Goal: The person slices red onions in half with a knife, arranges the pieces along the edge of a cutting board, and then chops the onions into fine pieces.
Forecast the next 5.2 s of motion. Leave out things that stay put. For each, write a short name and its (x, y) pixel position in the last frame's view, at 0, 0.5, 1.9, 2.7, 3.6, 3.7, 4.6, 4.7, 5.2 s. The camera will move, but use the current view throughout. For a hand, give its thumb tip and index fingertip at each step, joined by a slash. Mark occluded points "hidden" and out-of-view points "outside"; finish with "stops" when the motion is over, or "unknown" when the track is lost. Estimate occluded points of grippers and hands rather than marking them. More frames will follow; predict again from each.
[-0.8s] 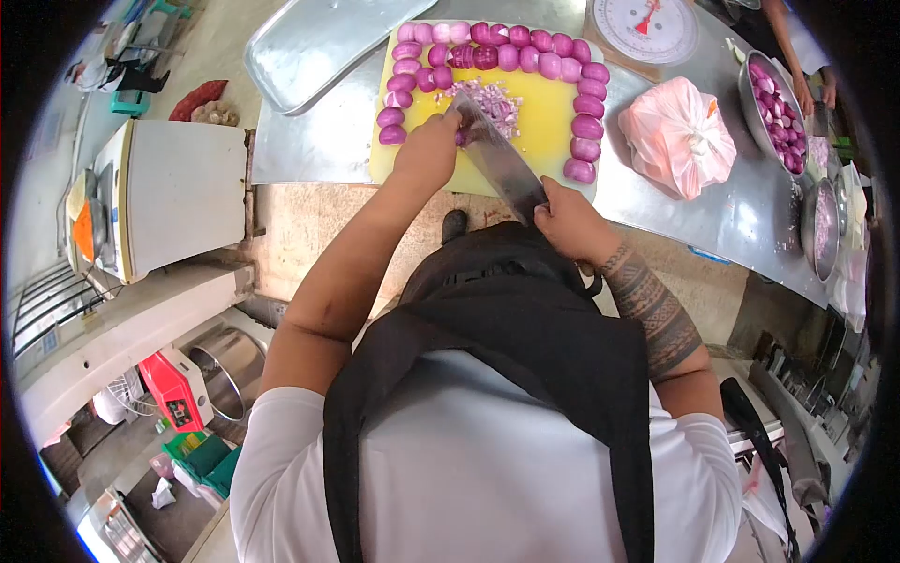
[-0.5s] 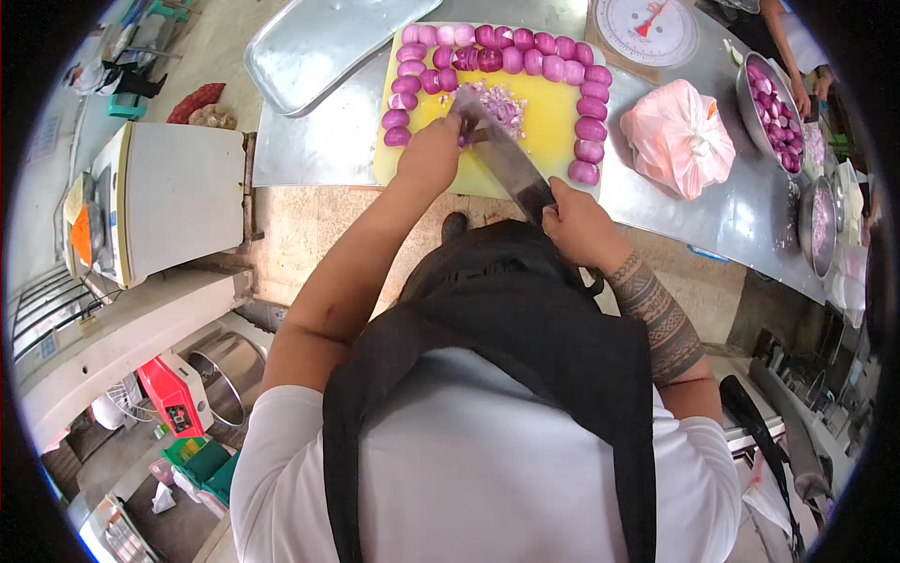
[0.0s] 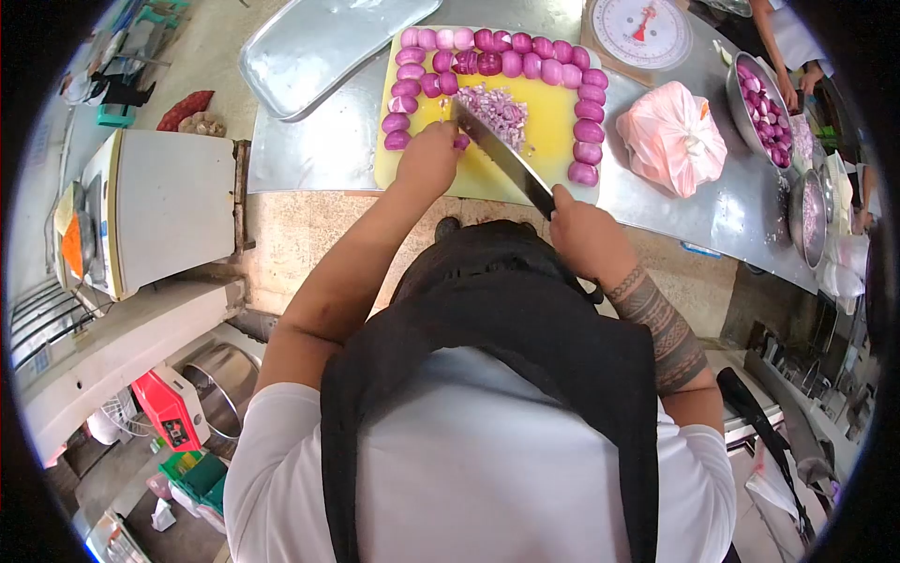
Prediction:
steel cleaver: (506, 160) (500, 172) (492, 186) (517, 145) (516, 172) (519, 161) (523, 164) (521, 166) (510, 168)
red onion half: (449, 82) (449, 82) (458, 81) (467, 128) (478, 138) stops
left hand: (462, 147)/(453, 139) (458, 149)/(452, 145) (447, 89)/(465, 84) (472, 134)/(462, 116) (463, 143)/(475, 128) (464, 145)/(475, 127) (471, 150)/(469, 133) stops
right hand: (558, 221)/(563, 209) (550, 224)/(555, 212) (541, 239)/(549, 224) (543, 201)/(551, 192) (547, 224)/(554, 211) (551, 219)/(557, 205) (554, 221)/(563, 213) (556, 223)/(564, 214) (553, 229)/(557, 220)

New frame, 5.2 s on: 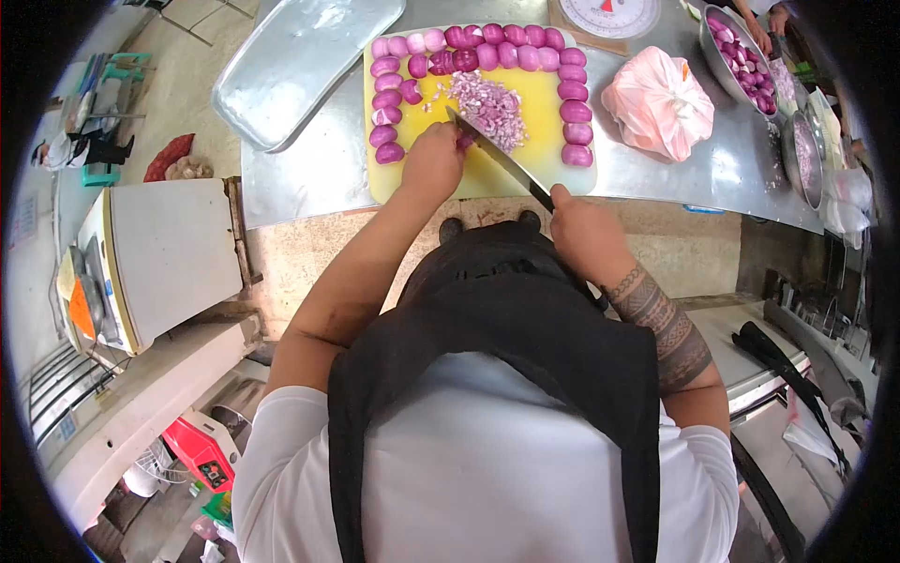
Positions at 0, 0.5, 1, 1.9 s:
right hand: (559, 216)/(561, 206) (556, 220)/(558, 210) (560, 220)/(564, 210) (539, 217)/(548, 208)

